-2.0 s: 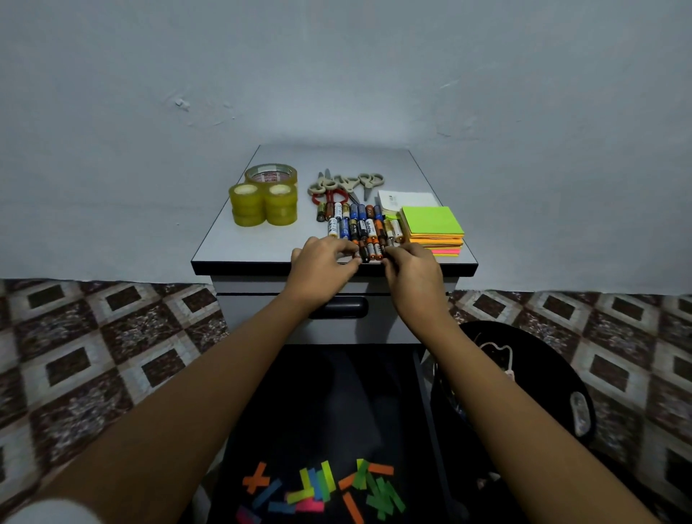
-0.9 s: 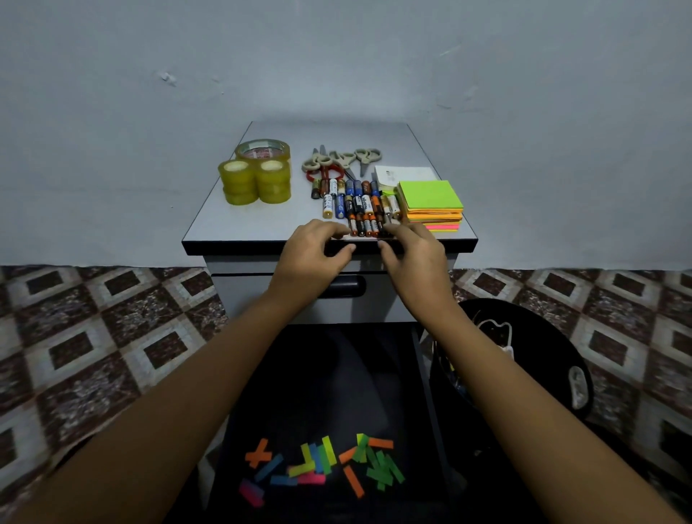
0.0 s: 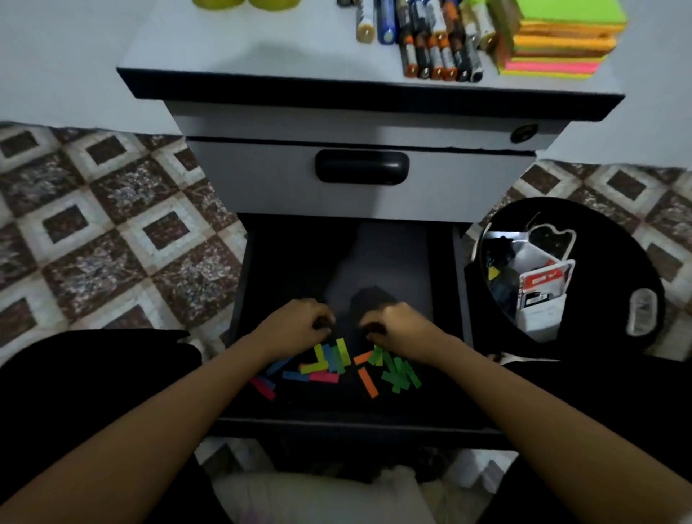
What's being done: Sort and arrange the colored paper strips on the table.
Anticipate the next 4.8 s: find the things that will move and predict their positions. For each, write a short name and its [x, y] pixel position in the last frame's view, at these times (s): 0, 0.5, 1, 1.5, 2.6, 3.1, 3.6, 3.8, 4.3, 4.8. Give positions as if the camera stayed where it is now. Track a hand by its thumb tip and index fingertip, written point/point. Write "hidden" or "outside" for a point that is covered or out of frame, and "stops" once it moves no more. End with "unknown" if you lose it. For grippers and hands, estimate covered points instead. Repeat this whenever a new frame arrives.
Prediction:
yellow paper strip: [314, 367] [322, 365] [319, 354] [310, 355] hidden [315, 363] [315, 363] [315, 363] [315, 363] [314, 339]
yellow paper strip: [320, 353] [318, 357] hidden hidden [314, 343] stops
yellow paper strip: hidden hidden hidden [379, 332] [380, 332] [379, 334] [348, 344] stops
green paper strip: [376, 355] [376, 355] [375, 350] [385, 326] hidden hidden [400, 322] stops
left hand: [331, 327]/[335, 319] [322, 361]/[333, 338] [317, 346]/[314, 344] [309, 354]/[304, 348] [311, 362]/[308, 347] [300, 375]/[303, 364] [312, 360]/[318, 343] [310, 359]/[312, 344] [311, 356]/[309, 347] [307, 340]/[309, 334]
right hand: [368, 334]/[360, 327] [370, 345]/[358, 335] [381, 342]/[382, 342] [395, 325]/[390, 319] [387, 331]/[385, 316] [386, 335]/[387, 324] [353, 349]/[355, 338] [345, 350]/[347, 340] [345, 348]/[350, 338] [346, 347]/[349, 334]

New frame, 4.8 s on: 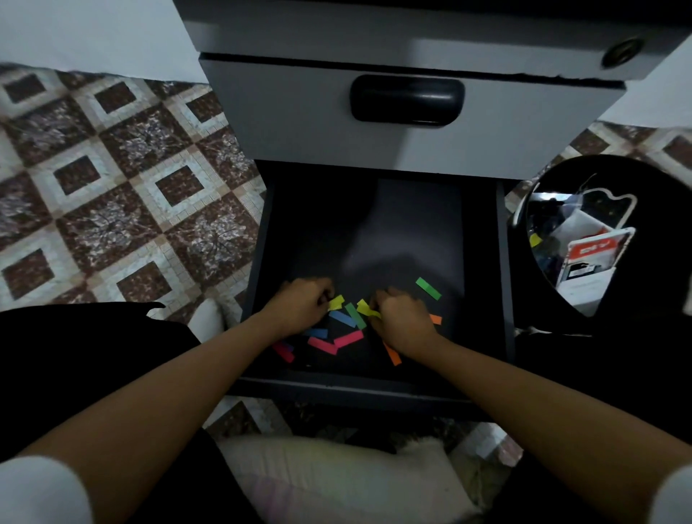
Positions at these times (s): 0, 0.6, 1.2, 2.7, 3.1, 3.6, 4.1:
yellow paper strip: [335, 303] [331, 306] [330, 309] [319, 171] outside outside outside
yellow paper strip: [335, 307] [331, 307] [330, 309] [320, 171] outside outside hidden
yellow paper strip: [367, 309] [367, 306] [365, 311] [383, 151] outside outside outside
yellow paper strip: [373, 313] [373, 310] [368, 312] [392, 157] outside outside hidden
left hand: [328, 302]/[330, 297] [330, 304]/[327, 297] [325, 309]/[322, 296] [323, 177]/[315, 169] outside outside outside
right hand: [369, 312]/[372, 299] [371, 306]/[375, 299] [371, 314]/[375, 301] [384, 164]/[384, 148] outside outside outside

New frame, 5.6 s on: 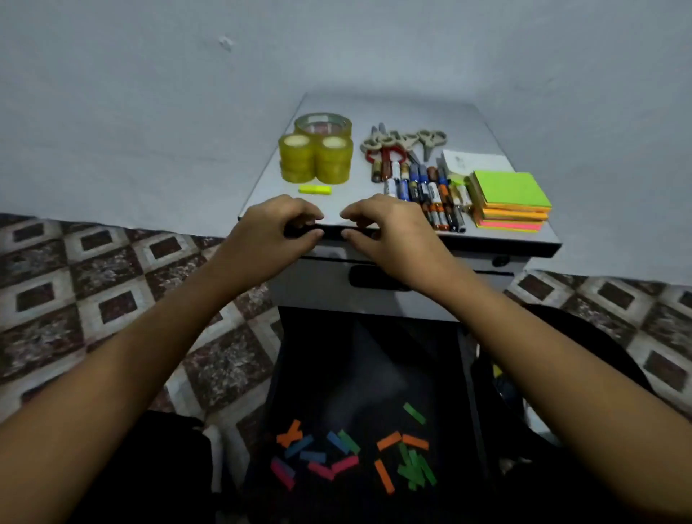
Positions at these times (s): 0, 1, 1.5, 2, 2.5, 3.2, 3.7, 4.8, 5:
blue paper strip: [298, 446] [308, 448] [312, 449] [322, 443] [325, 437] [329, 428] [324, 390] [319, 385] [319, 384]
blue paper strip: [313, 456] [313, 456] [313, 456] [313, 456] [320, 456] [327, 434] [318, 405] [314, 401] [314, 400]
left hand: [318, 229]/[319, 214] [308, 440]/[299, 439] [301, 446]/[304, 442] [319, 440]/[318, 437] [315, 455]/[314, 440] [327, 437]/[325, 427] [328, 397]/[325, 393] [325, 390]/[321, 388] [325, 390]/[322, 387]
right hand: [345, 227]/[340, 208] [372, 439]/[368, 429] [357, 444]/[352, 437] [350, 445]/[338, 431] [344, 446]/[346, 424] [348, 442]/[347, 427] [338, 449]/[341, 439] [282, 463]/[290, 458] [280, 465]/[288, 460]

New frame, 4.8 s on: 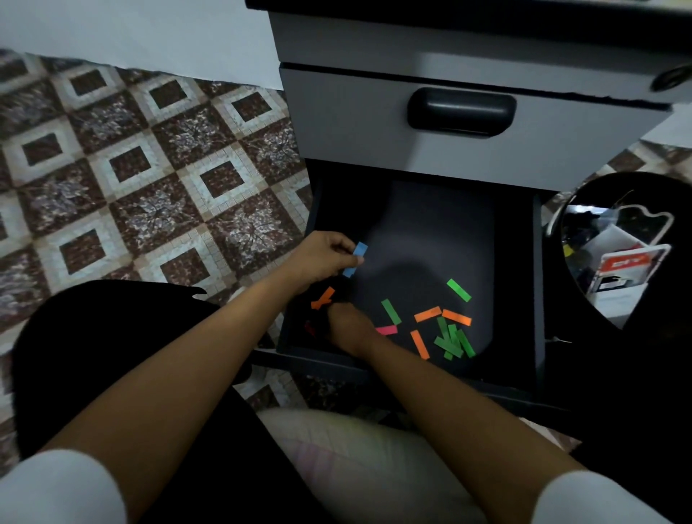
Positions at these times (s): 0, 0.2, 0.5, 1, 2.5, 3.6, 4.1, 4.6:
blue paper strip: [359, 252] [359, 251] [360, 252] [362, 253] [372, 290] [373, 293] [377, 281] [390, 226]
blue paper strip: [350, 269] [350, 269] [350, 270] [351, 271] [370, 291] [372, 294] [375, 281] [375, 226]
blue paper strip: hidden hidden hidden hidden [411, 288] [410, 292] [412, 286] [426, 224]
left hand: [363, 258]/[360, 257] [363, 259]/[360, 255] [363, 260]/[359, 256] [365, 260]/[361, 257] [369, 292]/[365, 280] [364, 294]/[358, 283] [371, 281]/[363, 270] [379, 228]/[381, 212]
right hand: [315, 324]/[323, 321] [313, 326]/[321, 322] [319, 330]/[311, 315] [327, 323]/[329, 323] [413, 293]/[417, 289] [417, 298]/[419, 293] [414, 293]/[423, 293] [433, 240]/[435, 234]

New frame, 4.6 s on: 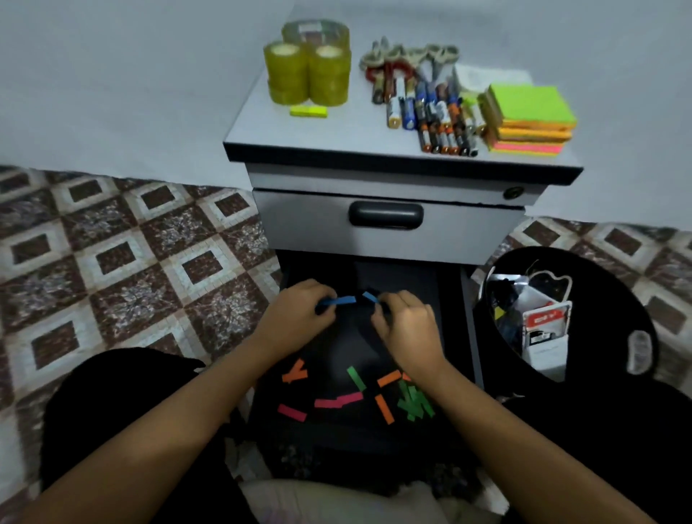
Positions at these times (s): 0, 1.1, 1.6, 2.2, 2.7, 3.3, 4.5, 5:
blue paper strip: [342, 300] [313, 130] [301, 132] [305, 126] [300, 116] [301, 114] hidden hidden
blue paper strip: [330, 301] [307, 130] [301, 132] [305, 126] [300, 116] [301, 114] hidden hidden
blue paper strip: [370, 297] [321, 119] [304, 128] [308, 126] [303, 116] [302, 111] hidden hidden
left hand: [334, 303]/[336, 290] [296, 130]/[298, 119] [288, 134]/[293, 126] [286, 124]/[294, 123] [276, 115]/[287, 117] [315, 193]/[319, 174] [352, 372]/[364, 359] [352, 369]/[351, 363]
right hand: [378, 309]/[380, 305] [334, 115]/[331, 114] [313, 131]/[310, 127] [328, 124]/[323, 126] [328, 113]/[320, 119] [338, 195]/[334, 175] [424, 342]/[428, 349] [418, 348]/[419, 350]

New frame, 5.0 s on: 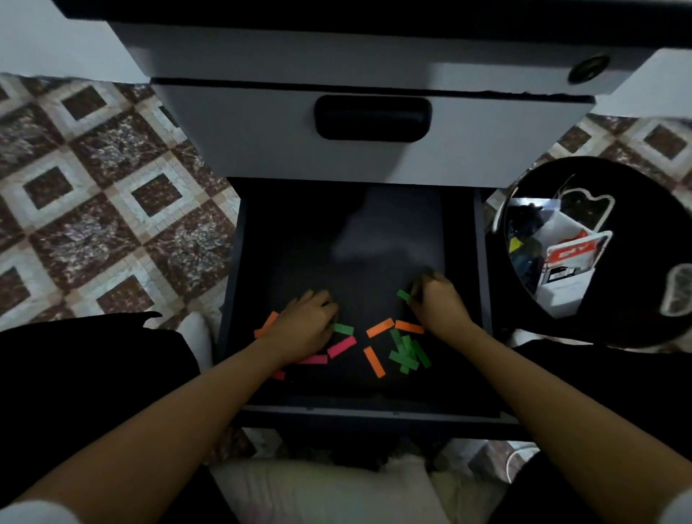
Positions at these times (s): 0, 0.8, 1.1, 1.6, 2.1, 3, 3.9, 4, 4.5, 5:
green paper strip: [404, 296] [364, 310] [363, 312] [362, 316] [358, 313] [360, 329] [354, 330] stops
green paper strip: [343, 328] [352, 310] [357, 315] [359, 315] [358, 311] [359, 325] [353, 325] stops
bunch of green paper strips: [408, 352] [408, 352] [408, 352] [408, 352] [408, 352] [404, 355] [390, 338] [389, 338] [395, 339] [396, 335]
pink paper strip: [342, 347] [349, 330] stops
left hand: [336, 321]/[335, 312] [343, 308]/[353, 307] [350, 312]/[360, 310] [349, 311]/[359, 313] [362, 313]/[363, 303] [357, 323]/[358, 317] [353, 325]/[351, 317] stops
right hand: [415, 292]/[416, 293] [374, 302]/[366, 297] [367, 304]/[363, 298] [369, 305]/[363, 305] [368, 306]/[374, 309] [416, 349]/[428, 347] [400, 336]/[407, 333] [392, 343]/[403, 330] [407, 332]/[418, 350] [420, 328]/[423, 344]

